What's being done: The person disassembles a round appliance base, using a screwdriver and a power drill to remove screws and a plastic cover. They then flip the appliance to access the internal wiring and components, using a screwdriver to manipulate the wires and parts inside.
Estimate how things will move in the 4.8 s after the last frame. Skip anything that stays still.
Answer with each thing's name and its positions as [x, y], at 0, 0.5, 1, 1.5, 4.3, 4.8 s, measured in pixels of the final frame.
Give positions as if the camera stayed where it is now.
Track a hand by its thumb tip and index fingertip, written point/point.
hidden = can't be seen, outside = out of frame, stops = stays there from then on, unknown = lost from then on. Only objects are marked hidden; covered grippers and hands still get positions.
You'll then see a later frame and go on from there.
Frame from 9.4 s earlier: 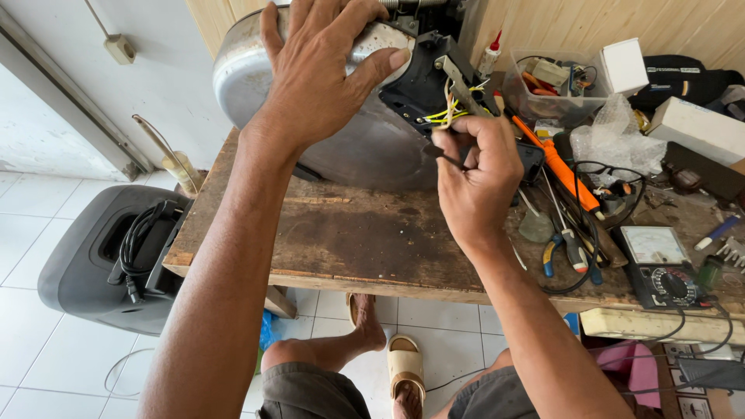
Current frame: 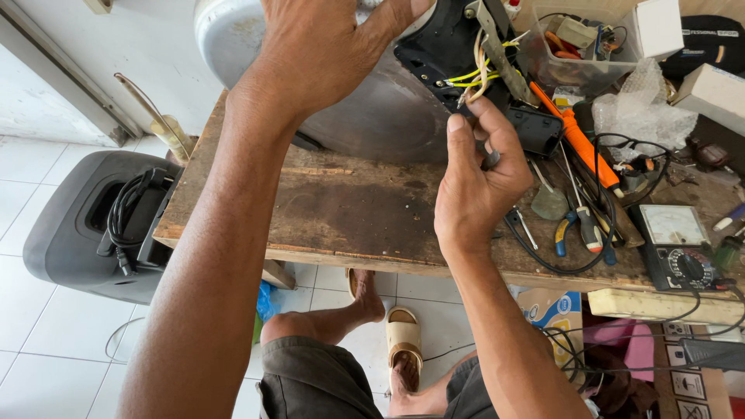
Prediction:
round metal cooker lid with black rim: hidden hidden [356, 48] [366, 47] [366, 52] [372, 52]
slim flat metal prying tool: [490, 161] [477, 205] hidden hidden [499, 146] [533, 157]
right hand: [460, 119]/[471, 100] [453, 183]/[460, 154] [439, 138]/[457, 75] [458, 177]/[447, 143] [494, 146]/[492, 142] [522, 162]/[511, 165]

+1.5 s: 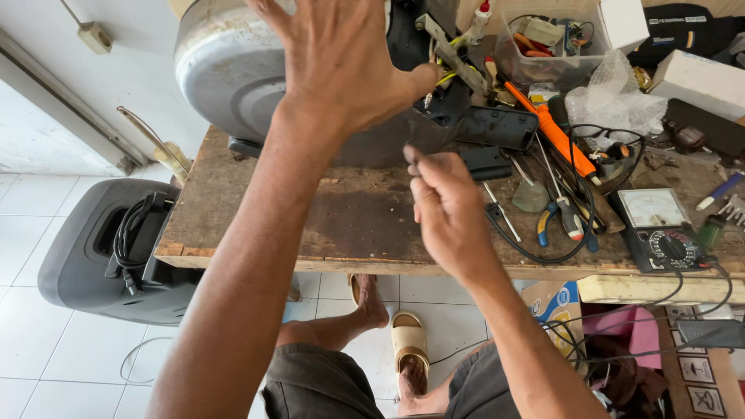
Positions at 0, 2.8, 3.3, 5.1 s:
round metal cooker lid with black rim: [320, 70] [323, 73] [324, 74] [301, 96]
slim flat metal prying tool: hidden [456, 148] [493, 156] [457, 129]
left hand: [430, 71]/outside [405, 94]/outside [366, 107]/[371, 15] unknown
right hand: [418, 180]/[405, 149] [452, 148]/[449, 145] [483, 162]/[474, 165] [454, 122]/[453, 111]

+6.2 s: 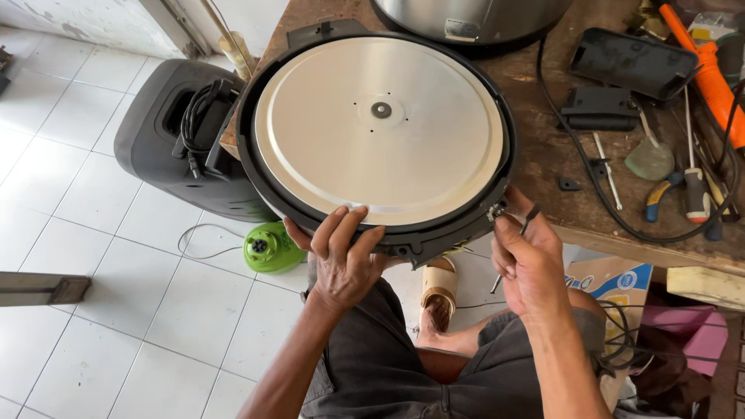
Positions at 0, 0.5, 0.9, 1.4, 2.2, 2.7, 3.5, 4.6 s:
round metal cooker lid with black rim: [377, 134] [362, 132] [362, 131] [364, 132] [364, 135] [361, 135] [343, 89] [379, 144]
slim flat metal prying tool: [512, 250] [495, 221] [535, 187] [529, 165] [531, 168] [530, 168] [540, 167] [486, 271]
left hand: [408, 250]/[384, 228] [366, 242]/[360, 226] [378, 262]/[355, 228] [353, 258]/[360, 258] [366, 261]/[368, 259] [347, 247]/[345, 225] [348, 156]/[331, 147] [402, 256]/[382, 225]
right hand: [497, 215]/[502, 185] [465, 218]/[474, 193] [525, 197]/[525, 178] [519, 174]/[507, 147] [522, 171]/[508, 151] [521, 163]/[522, 161] [499, 155]/[522, 111] [480, 276]/[466, 260]

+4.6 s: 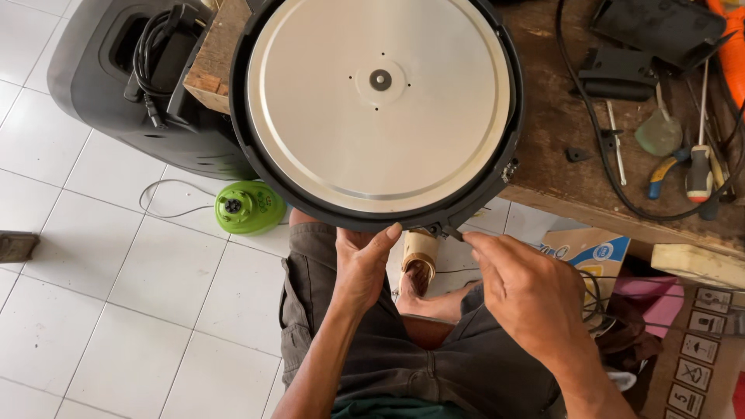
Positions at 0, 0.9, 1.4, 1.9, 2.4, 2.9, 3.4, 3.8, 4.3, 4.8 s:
slim flat metal prying tool: [489, 248] [481, 236] [478, 229] [483, 222] [472, 234] [501, 196] [496, 203] [491, 208] [484, 230] [473, 240]
left hand: [397, 228]/[375, 191] [408, 231]/[397, 198] [413, 232]/[406, 207] [413, 234]/[407, 208] [413, 234]/[407, 218] [410, 230]/[407, 213] [417, 225]/[406, 205] [414, 233]/[422, 212] [418, 230]/[426, 224] [419, 231]/[430, 232]
right hand: [481, 253]/[468, 234] [503, 242]/[474, 230] [489, 233]/[469, 224] [513, 237]/[501, 245] [475, 228]/[473, 222] [480, 206]/[484, 218] [469, 196]/[476, 209] [485, 213]/[495, 229] [506, 228]/[484, 228] [493, 245]/[470, 231]

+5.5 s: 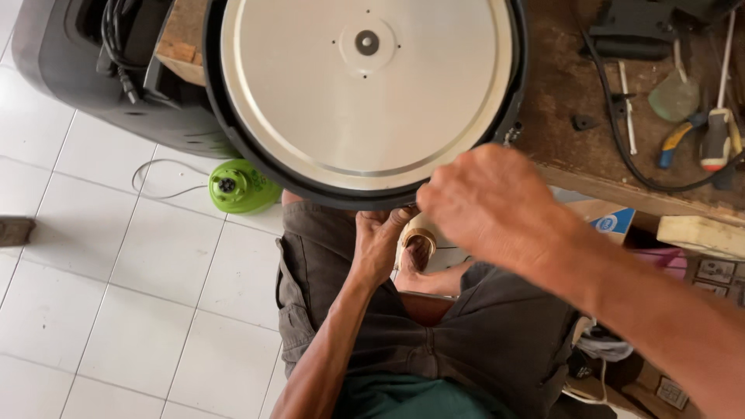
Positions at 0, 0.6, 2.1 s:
round metal cooker lid with black rim: [365, 61] [352, 38] outside
left hand: [415, 208]/[416, 197] [387, 181]/[402, 213] unknown
right hand: [460, 201]/[465, 218] [476, 147]/[447, 154] outside

